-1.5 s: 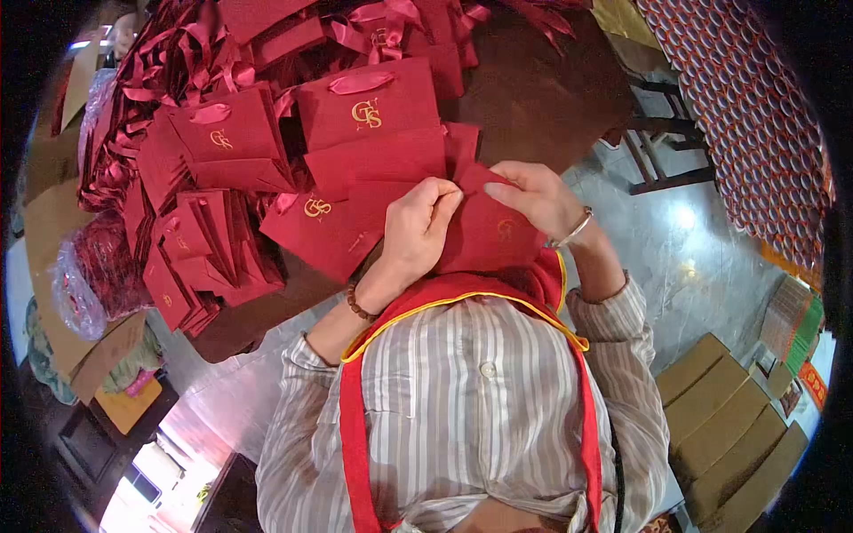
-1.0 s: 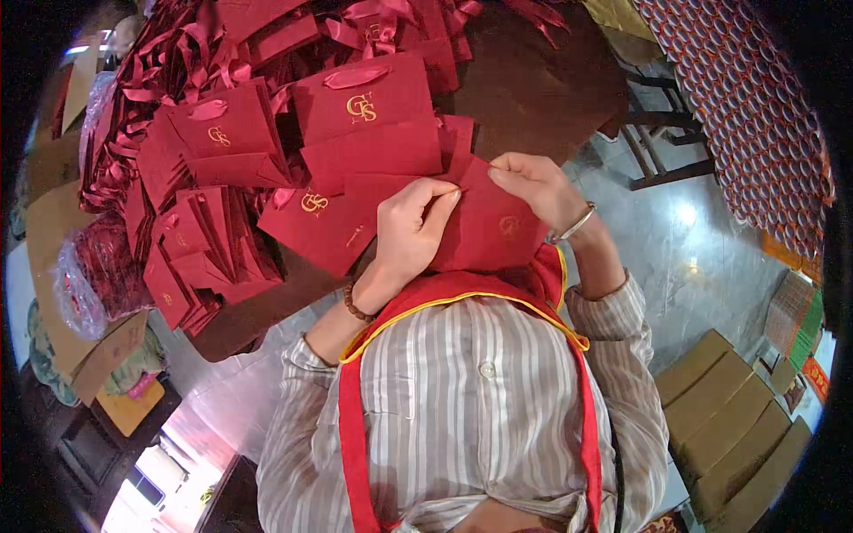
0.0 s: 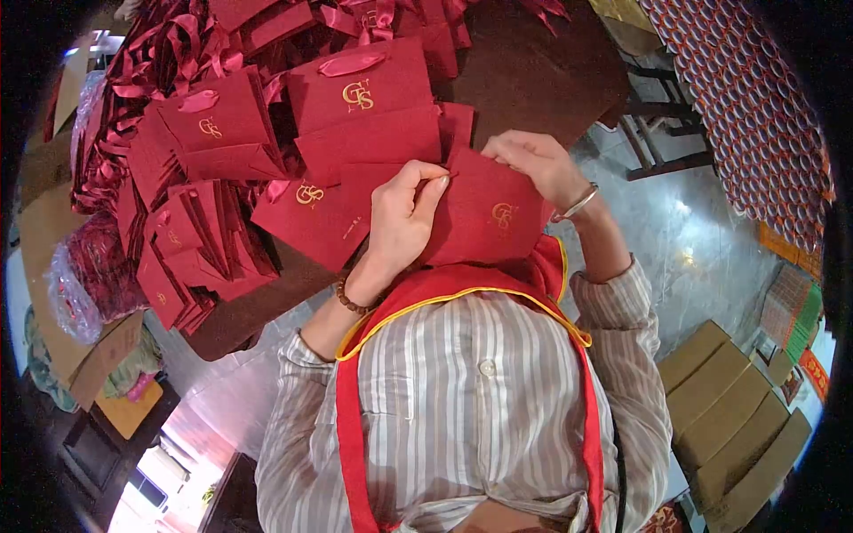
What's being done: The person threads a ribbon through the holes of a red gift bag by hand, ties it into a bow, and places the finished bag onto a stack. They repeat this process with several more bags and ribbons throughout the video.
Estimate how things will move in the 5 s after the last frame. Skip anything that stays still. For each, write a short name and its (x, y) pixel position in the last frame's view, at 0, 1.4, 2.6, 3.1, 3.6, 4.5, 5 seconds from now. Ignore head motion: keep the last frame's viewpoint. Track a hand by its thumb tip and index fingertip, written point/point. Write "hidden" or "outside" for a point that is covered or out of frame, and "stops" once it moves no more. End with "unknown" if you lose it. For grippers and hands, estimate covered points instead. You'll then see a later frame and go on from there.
red gift bag with gold logo: (485, 213) (482, 215) (494, 221) stops
right hand: (498, 147)/(486, 158) (488, 180)/(481, 179) (494, 188)/(483, 177) (500, 190)/(492, 177) (500, 191)/(496, 176) (503, 185)/(495, 180) (507, 187)/(503, 179)

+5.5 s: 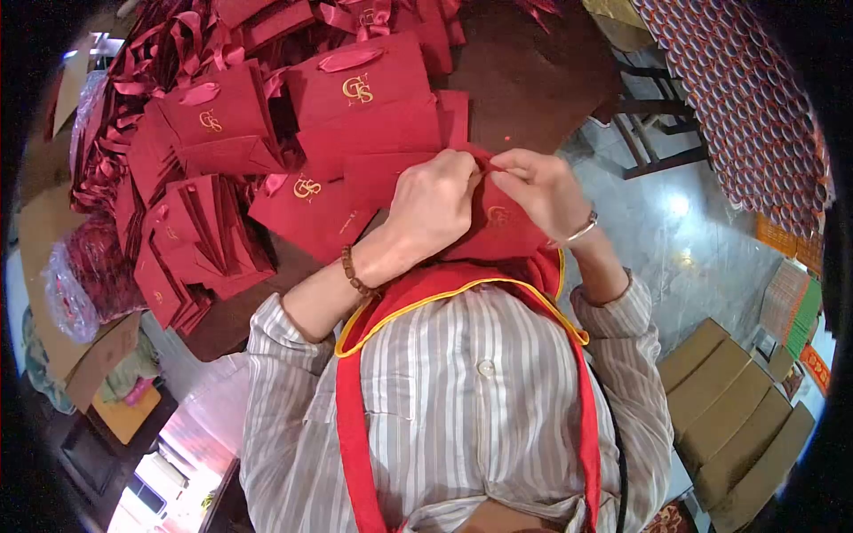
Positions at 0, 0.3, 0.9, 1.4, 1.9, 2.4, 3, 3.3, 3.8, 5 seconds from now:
red gift bag with gold logo: (492, 217) (495, 229) (491, 222) (501, 227) (495, 228) (496, 233) (502, 238) (491, 234) (501, 228) (502, 222)
pink-red satin ribbon: hidden hidden hidden hidden (467, 192) (467, 196) (475, 204) (462, 201) (457, 209) (480, 179)
left hand: (467, 179)/(467, 174) (468, 193)/(470, 183) (477, 182)/(474, 168) (488, 185)/(492, 167) (481, 164)/(480, 169) (479, 182)/(465, 188) (479, 188)/(465, 197) (465, 180)/(456, 181) (433, 256)/(441, 198) (460, 163)/(475, 153)
right hand: (496, 178)/(491, 166) (499, 180)/(494, 165) (500, 178)/(495, 162) (521, 185)/(499, 189) (507, 189)/(498, 183) (504, 198)/(496, 192) (520, 160)/(513, 139) (533, 219)/(537, 206) (547, 223)/(554, 218) (544, 193)/(536, 196)

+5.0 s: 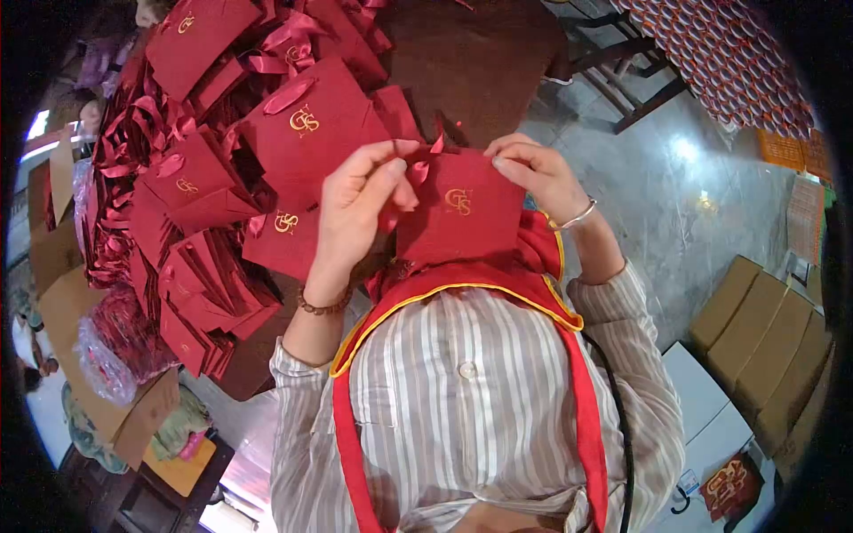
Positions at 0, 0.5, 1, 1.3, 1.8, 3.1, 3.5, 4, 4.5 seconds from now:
red gift bag with gold logo: (460, 207) (450, 212) (432, 224) (419, 242) (425, 234) (455, 219) (456, 221) (465, 220) (471, 235)
pink-red satin ribbon: (421, 171) (427, 152) (422, 151) (418, 150) (412, 150) (400, 145) (396, 150) (376, 186) (381, 186)
left hand: (395, 162)/(411, 147) (407, 186)/(411, 175) (411, 166)/(415, 158) (390, 194)/(389, 186) (394, 180)/(390, 170) (443, 187)/(439, 175) (441, 185)/(436, 182) (439, 189)/(441, 187) (461, 202)/(461, 194)
right hand: (499, 166)/(495, 172) (486, 182)/(484, 176) (484, 160)/(468, 176) (471, 164)/(451, 181) (462, 190)/(451, 184) (471, 184)/(461, 170) (470, 190)/(455, 172) (476, 188)/(463, 167) (487, 187)/(474, 170)

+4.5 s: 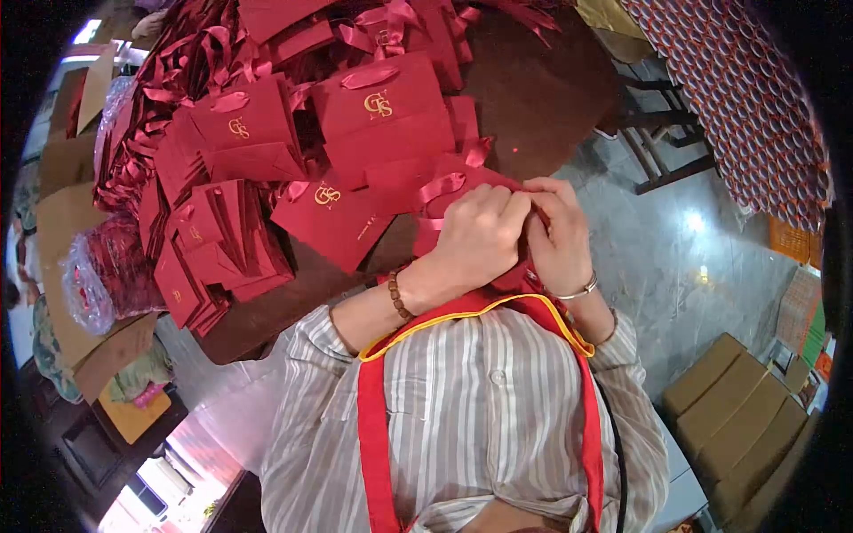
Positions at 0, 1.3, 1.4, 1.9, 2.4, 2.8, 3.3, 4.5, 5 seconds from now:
red gift bag with gold logo: (513, 253) (501, 260) (499, 257) (507, 248) (513, 233) (515, 234) (515, 233) (526, 207) (535, 213)
pink-red satin ribbon: (443, 187) (452, 188) (448, 182) (441, 182) (466, 151) (557, 150) (569, 169) (567, 138) (580, 148)
left hand: (512, 221)/(515, 213) (518, 213)/(524, 185) (511, 212)/(521, 186) (509, 215)/(504, 208) (516, 210)/(516, 198) (511, 212)/(516, 198) (501, 211)/(517, 185) (465, 188)/(490, 155) (482, 185)/(478, 169)
right hand: (536, 214)/(529, 196) (538, 214)/(541, 201) (535, 217)/(535, 203) (533, 198)/(525, 207) (520, 196)/(518, 201) (597, 106)/(583, 103) (630, 122)/(619, 123) (564, 165)/(569, 142) (575, 171)/(573, 153)

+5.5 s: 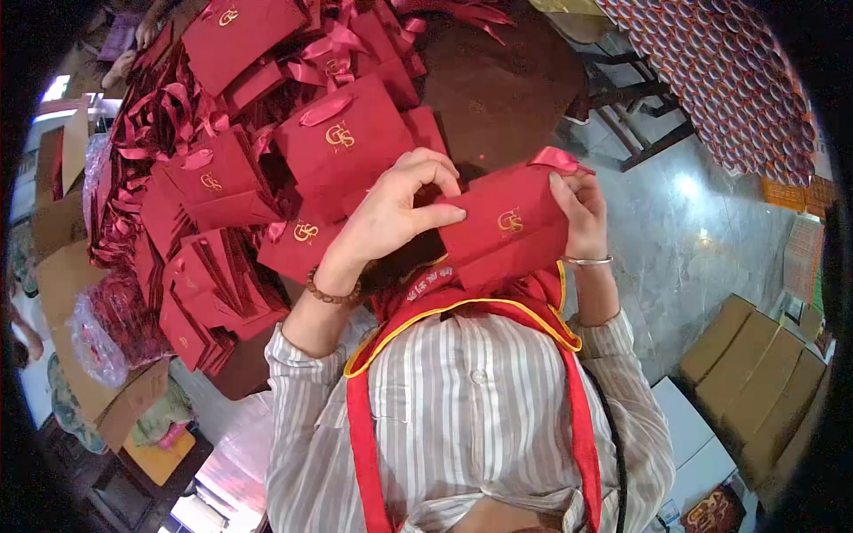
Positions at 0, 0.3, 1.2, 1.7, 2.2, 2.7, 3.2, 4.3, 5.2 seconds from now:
red gift bag with gold logo: (507, 225) (498, 205) (498, 232) (510, 224) (510, 222) (497, 225) (496, 230) (501, 240) (495, 228)
pink-red satin ribbon: (554, 159) (552, 147) (463, 161) (495, 151) (493, 149) (473, 146) (471, 146) (475, 150) (476, 152)
pink-red satin ribbon: hidden hidden hidden (494, 11) (486, 59) (443, 129) (441, 132) (437, 131) (453, 122)
left hand: (455, 215)/(451, 198) (448, 184)/(441, 175) (413, 155)/(416, 146) (485, 39)/(497, 31) (439, 64)/(451, 52) (469, 193)/(468, 187) (465, 194)/(461, 193) (478, 212)/(478, 198) (468, 185)/(465, 180)
right hand: (555, 183)/(558, 166) (564, 172)/(577, 159) (480, 187)/(490, 181) (510, 183)/(511, 183) (518, 181)/(517, 185) (492, 185)/(488, 183) (490, 186)/(486, 180) (503, 192)/(491, 178) (495, 190)/(482, 182)

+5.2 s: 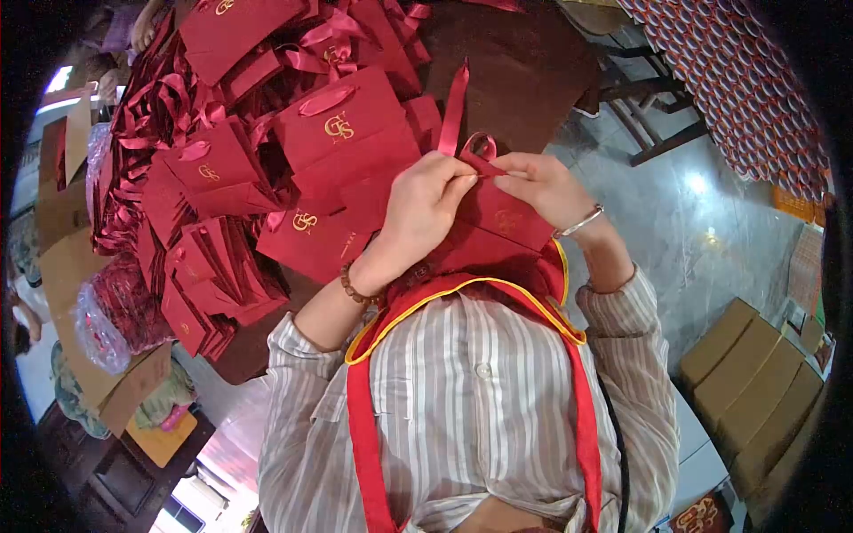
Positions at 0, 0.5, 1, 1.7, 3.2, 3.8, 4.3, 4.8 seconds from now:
red gift bag with gold logo: (496, 224) (502, 229) (503, 232) (498, 228) (498, 248) (487, 228) (493, 230) (497, 234)
pink-red satin ribbon: (454, 113) (456, 115) (456, 118) (462, 114) (466, 122) (473, 118) (475, 121) (476, 125)
left hand: (469, 179)/(466, 174) (471, 183)/(471, 179) (470, 194)/(469, 190) (477, 186)/(479, 181) (469, 208)/(479, 201) (442, 164)/(443, 165) (456, 192)/(456, 183) (466, 200)/(466, 194)
right hand: (498, 184)/(485, 175) (500, 186)/(494, 178) (499, 189)/(487, 182) (503, 183)/(497, 174) (507, 195)/(495, 177) (491, 189)/(488, 191) stops

